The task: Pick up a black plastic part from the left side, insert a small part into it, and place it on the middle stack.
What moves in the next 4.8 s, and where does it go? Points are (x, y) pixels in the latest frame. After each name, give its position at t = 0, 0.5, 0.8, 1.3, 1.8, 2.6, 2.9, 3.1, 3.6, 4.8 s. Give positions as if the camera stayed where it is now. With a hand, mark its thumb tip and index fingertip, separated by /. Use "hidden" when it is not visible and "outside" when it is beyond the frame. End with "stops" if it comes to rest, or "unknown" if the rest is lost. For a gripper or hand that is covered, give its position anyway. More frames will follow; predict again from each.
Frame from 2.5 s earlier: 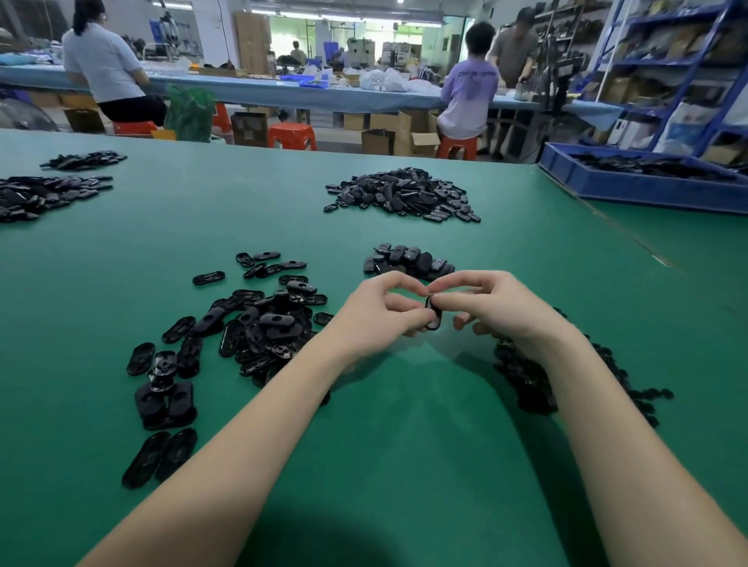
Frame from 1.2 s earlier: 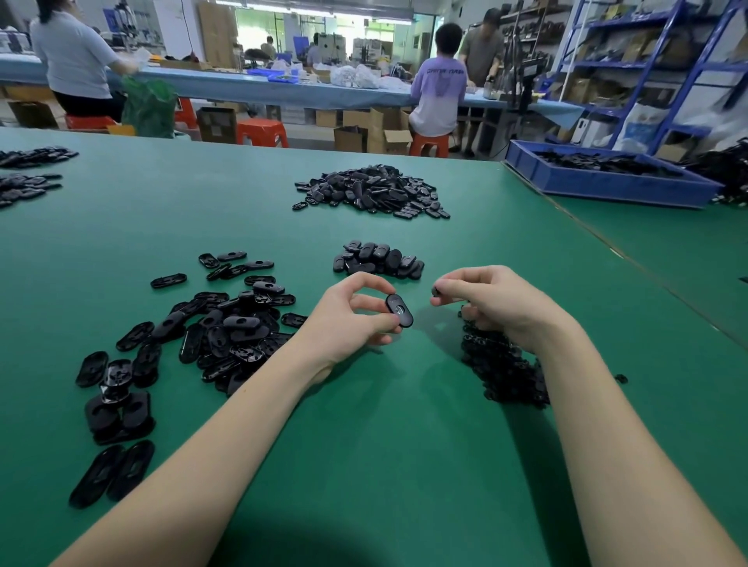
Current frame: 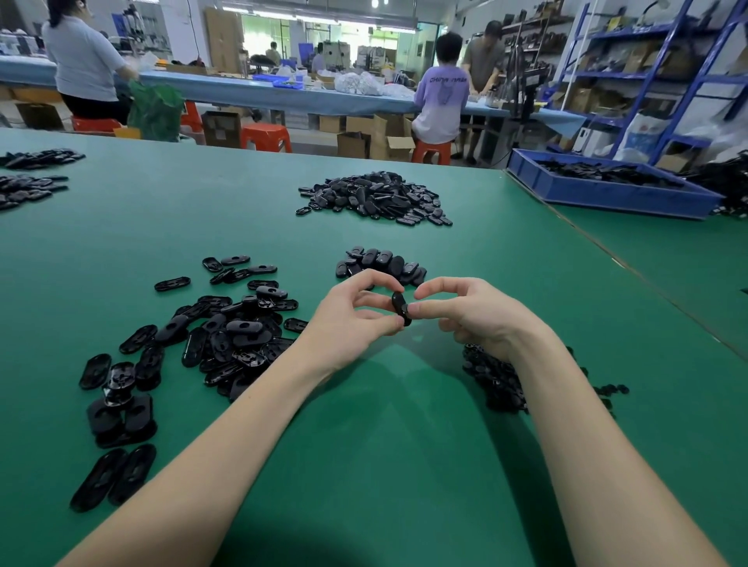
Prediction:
black oval plastic part: (401, 307) (400, 302) (392, 304) (391, 306) (388, 308) (381, 292) (389, 282) (384, 275) (364, 273) (364, 273)
black oval plastic part: (297, 325) (297, 325) (297, 325) (297, 325) (297, 325) (297, 325) (297, 325) (297, 325) (297, 325) (372, 311)
left hand: (402, 323)/(405, 293) (399, 318)/(400, 292) (393, 317)/(386, 296) (395, 317)/(390, 301) (392, 319)/(393, 309) (371, 303)/(378, 291) (381, 285)/(383, 269) (384, 283)/(384, 268) (343, 277)/(335, 293) (376, 296)/(377, 307)
right hand: (403, 311)/(414, 301) (401, 302)/(406, 310) (398, 306)/(408, 308) (397, 309)/(405, 312) (397, 312)/(406, 312) (404, 288)/(409, 295) (403, 299)/(406, 310) (401, 301)/(403, 313) (384, 318)/(386, 324) (379, 293)/(378, 295)

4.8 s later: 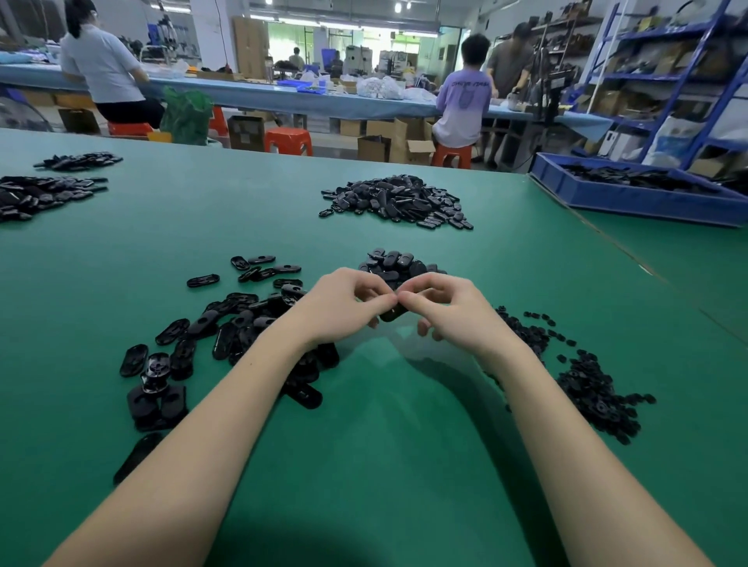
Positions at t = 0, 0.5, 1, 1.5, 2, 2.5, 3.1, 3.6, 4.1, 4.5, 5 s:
black oval plastic part: (394, 311) (420, 310) (419, 309) (419, 301) (423, 297) (422, 301) (422, 302) (421, 300) (419, 297) (420, 301) (410, 304)
small black round insert: hidden hidden (473, 313) (428, 301) (433, 296) (430, 298) hidden hidden hidden hidden hidden
left hand: (397, 297)/(398, 308) (413, 319)/(422, 299) (413, 321)/(422, 298) (416, 315)/(420, 293) (410, 315)/(418, 296) (407, 311)/(418, 296) (412, 306)/(423, 294) (412, 298)/(422, 294) (411, 297)/(418, 290) (412, 301)/(420, 295) (413, 311)/(411, 302)
right hand: (400, 294)/(399, 296) (489, 311)/(484, 311) (482, 307)/(475, 310) (427, 305)/(428, 303) (435, 299)/(437, 293) (433, 300)/(435, 296) (430, 301)/(431, 303) (426, 301)/(431, 295) (423, 301)/(426, 299) (425, 304)/(429, 295) (419, 311)/(422, 307)

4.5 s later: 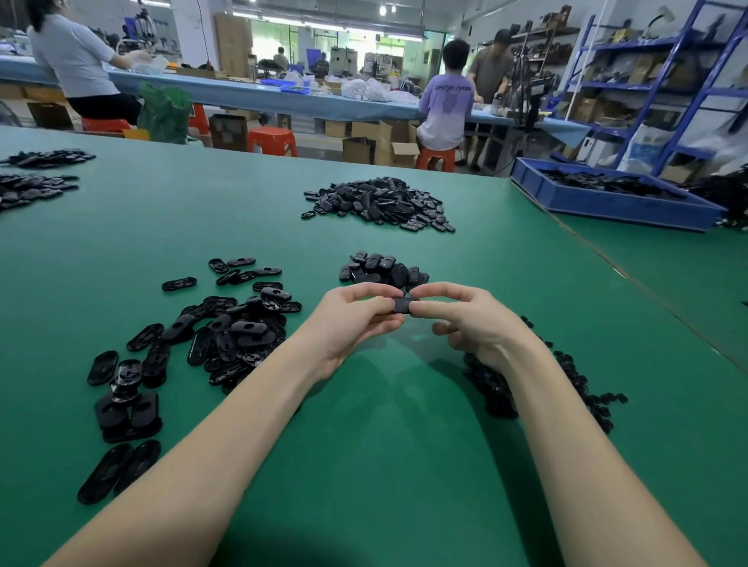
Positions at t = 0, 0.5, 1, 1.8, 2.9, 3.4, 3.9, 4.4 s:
black oval plastic part: (401, 305) (391, 308) (391, 310) (395, 301) (391, 292) (391, 292) hidden hidden
black oval plastic part: hidden hidden hidden hidden (307, 355) (309, 356) (364, 306) (410, 304)
left hand: (393, 305)/(401, 298) (395, 314)/(392, 305) (391, 318)/(390, 307) (382, 298)/(384, 292) (309, 310)/(319, 313) (308, 337)/(304, 338) (358, 291)/(358, 293) (403, 320)/(395, 310)
right hand: (406, 307)/(410, 299) (401, 314)/(403, 310) (397, 318)/(404, 321) (396, 309)/(401, 299) (386, 323)/(384, 328) (377, 330)/(378, 337) (374, 293)/(371, 312) (416, 306)/(407, 290)

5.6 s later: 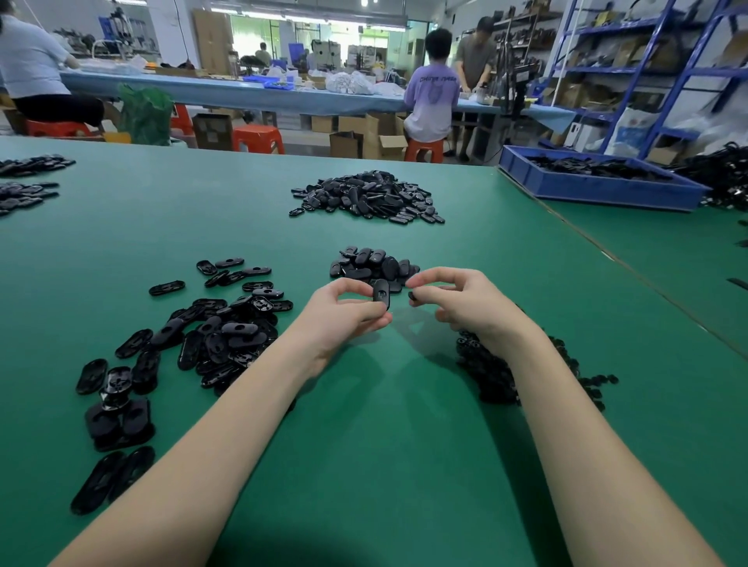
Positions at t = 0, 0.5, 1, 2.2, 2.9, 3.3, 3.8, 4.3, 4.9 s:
small black round insert: (413, 296) (401, 289) (402, 284) hidden hidden hidden hidden hidden hidden
left hand: (384, 309)/(374, 293) (383, 308)/(379, 289) (381, 303)/(386, 287) (378, 298)/(388, 293) (382, 311)/(384, 301) (382, 314)/(384, 303) (376, 312)/(371, 300) (397, 318)/(394, 322) (396, 323)/(391, 327)
right hand: (414, 291)/(407, 291) (401, 290)/(403, 289) (402, 291)/(405, 289) (389, 291)/(394, 292) (387, 306)/(396, 306) (388, 308)/(398, 310) (380, 317)/(382, 298) (400, 298)/(397, 285) (389, 299)/(386, 291)

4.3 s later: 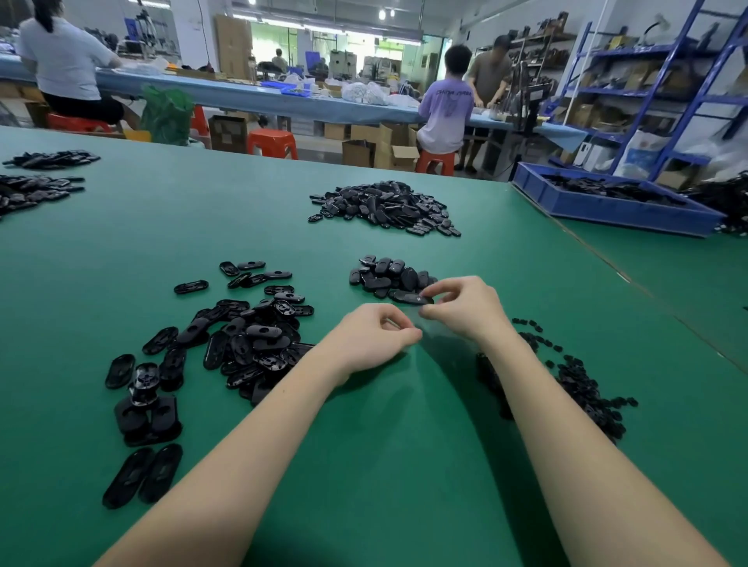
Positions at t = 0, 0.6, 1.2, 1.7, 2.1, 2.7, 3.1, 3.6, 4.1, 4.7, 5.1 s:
black oval plastic part: hidden hidden (307, 352) (311, 351) (339, 317) (412, 301) (415, 303) (443, 332) (443, 338) (421, 303) (421, 302)
small black round insert: hidden hidden hidden hidden hidden hidden hidden hidden (474, 365) (430, 304) hidden
left hand: (419, 330)/(416, 333) (418, 335)/(413, 338) (339, 307)/(341, 318) (312, 346)/(320, 345) (344, 304)/(349, 305) (402, 298)/(408, 292) (402, 299)/(411, 294) (421, 327)/(438, 323) (425, 342)/(438, 332) (405, 306)/(416, 295) (411, 308)/(417, 294)
right hand: (420, 309)/(418, 297) (409, 310)/(407, 302) (389, 321)/(386, 325) (364, 333)/(362, 339) (362, 312)/(357, 313) (419, 294)/(418, 300) (415, 281)/(391, 307) (472, 358)/(474, 357) (475, 366)/(475, 361) (430, 312)/(433, 309) (424, 303)/(430, 303)

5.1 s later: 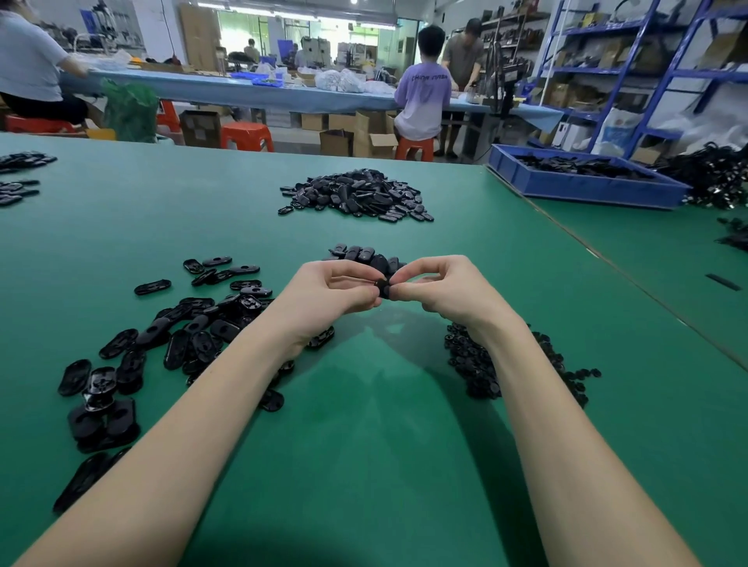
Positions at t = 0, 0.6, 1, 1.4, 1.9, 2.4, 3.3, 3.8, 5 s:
black oval plastic part: (383, 288) (372, 278) (369, 278) (368, 279) (360, 282) (374, 282) (374, 280) (374, 278) hidden
black oval plastic part: (320, 338) (320, 338) (320, 338) (320, 338) (320, 338) (320, 338) (361, 304) (383, 317) (374, 301)
left hand: (374, 294)/(380, 280) (371, 289)/(369, 275) (370, 290)/(367, 277) (369, 285)/(364, 275) (350, 289)/(349, 273) (323, 272)/(323, 270) (349, 282)/(357, 287) (378, 316)/(381, 300) (373, 305)/(370, 283)
right hand: (387, 289)/(393, 288) (376, 282)/(390, 286) (378, 283)/(387, 286) (373, 284)/(387, 287) (366, 289)/(369, 276) (376, 273)/(383, 267) (372, 299)/(371, 293) (413, 302)/(411, 304) (384, 298)/(385, 299)

